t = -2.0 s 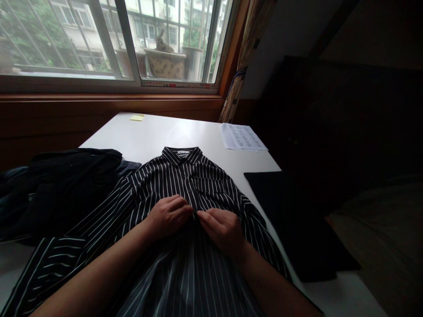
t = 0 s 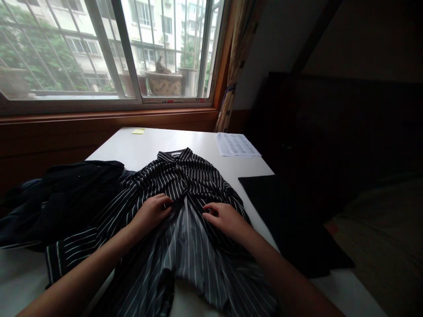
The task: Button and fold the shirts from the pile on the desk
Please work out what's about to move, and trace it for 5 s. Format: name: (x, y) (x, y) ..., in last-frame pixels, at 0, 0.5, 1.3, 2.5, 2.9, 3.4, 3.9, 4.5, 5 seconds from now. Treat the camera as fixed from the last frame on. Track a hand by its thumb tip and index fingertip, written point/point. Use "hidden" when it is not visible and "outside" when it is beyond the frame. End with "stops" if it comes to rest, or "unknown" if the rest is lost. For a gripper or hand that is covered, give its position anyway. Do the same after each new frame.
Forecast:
left hand: (172, 206)/(174, 207) (187, 211)/(191, 210) (192, 217)/(198, 213) (193, 215)/(194, 215) (193, 212)/(191, 217) (193, 212)/(189, 218) (193, 213)/(189, 219) (193, 213)/(189, 221) (192, 216)/(193, 215)
right hand: (204, 215)/(202, 210) (199, 206)/(198, 206) (203, 206)/(202, 207) (199, 209)/(197, 212) stops

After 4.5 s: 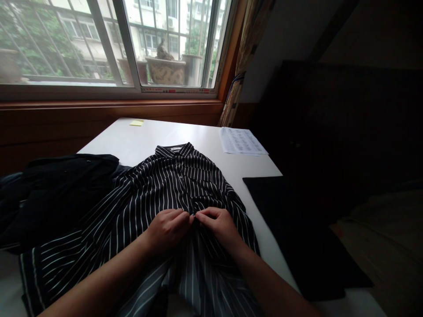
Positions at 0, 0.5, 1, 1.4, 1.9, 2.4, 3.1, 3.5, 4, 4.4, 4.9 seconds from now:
left hand: (191, 219)/(186, 227) (190, 222)/(191, 220) (189, 221)/(191, 217) (191, 221)/(191, 220) (189, 222)/(193, 216) (191, 218)/(190, 217) (191, 218)/(194, 214) (190, 218)/(194, 212) (190, 218)/(194, 211) stops

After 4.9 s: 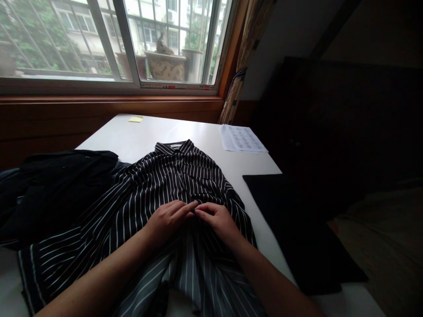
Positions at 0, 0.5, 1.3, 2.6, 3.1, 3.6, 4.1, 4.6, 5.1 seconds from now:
black shirt with white stripes: (186, 202) (186, 202) (186, 202) (185, 204) (183, 199) (179, 196) (176, 202) (177, 207) (175, 211)
left hand: (191, 216)/(197, 205) (189, 214)/(192, 211) (189, 215)/(190, 215) (180, 209)/(186, 198) (177, 200)/(183, 190) (166, 205)/(170, 195) (136, 243)/(142, 213) (151, 280)/(168, 253) unknown
right hand: (196, 212)/(193, 211) (195, 213)/(193, 211) (196, 213)/(193, 215) (195, 214)/(192, 210) (204, 206)/(196, 200) (205, 232)/(205, 230) (222, 260)/(218, 251) (243, 271)/(239, 268) (238, 314)/(227, 304)

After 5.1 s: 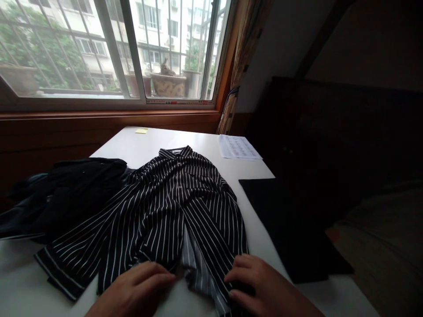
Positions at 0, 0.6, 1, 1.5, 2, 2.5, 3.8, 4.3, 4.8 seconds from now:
right hand: (234, 293)/(225, 286) (196, 239)/(196, 236) (198, 232)/(196, 234) (199, 227)/(197, 227) (196, 231)/(194, 232) (196, 228)/(196, 239) (195, 234)/(192, 232) (196, 232)/(194, 233) (194, 237)/(191, 238)

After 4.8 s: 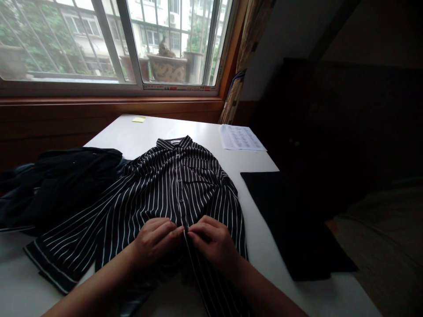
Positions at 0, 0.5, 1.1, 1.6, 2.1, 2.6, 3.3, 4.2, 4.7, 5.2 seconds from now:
black shirt with white stripes: (177, 204) (177, 204) (176, 204) (175, 204) (175, 204) (174, 204) (174, 204) (178, 205) (174, 205) (171, 213)
left hand: (179, 236)/(184, 231) (179, 236)/(185, 231) (180, 236)/(184, 234) (180, 236)/(183, 235) (179, 238)/(188, 233) (177, 236)/(184, 233) (179, 234)/(183, 234) (169, 215)/(175, 203) (149, 275)/(151, 280) outside
right hand: (190, 234)/(186, 234) (193, 231)/(185, 226) (194, 234)/(186, 231) (193, 235)/(187, 232) (192, 234)/(189, 232) (192, 234)/(187, 230) (193, 232)/(189, 228) (204, 225)/(200, 220) (193, 293)/(194, 280) (214, 268)/(204, 259)

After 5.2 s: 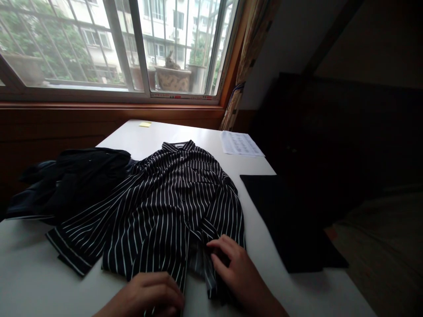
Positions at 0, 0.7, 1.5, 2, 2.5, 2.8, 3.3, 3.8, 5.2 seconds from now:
left hand: (169, 289)/(180, 294) (183, 269)/(188, 266) (194, 261)/(192, 266) (194, 267)/(200, 259) (195, 266)/(200, 261) (194, 264)/(200, 261) (195, 261)/(197, 266) (193, 266)/(199, 259) (187, 267)/(195, 260)
right hand: (216, 257)/(207, 249) (209, 246)/(206, 246) (212, 247)/(210, 251) (204, 253)/(201, 257) (204, 253)/(200, 256) (205, 248)/(202, 265) (202, 255)/(200, 256) stops

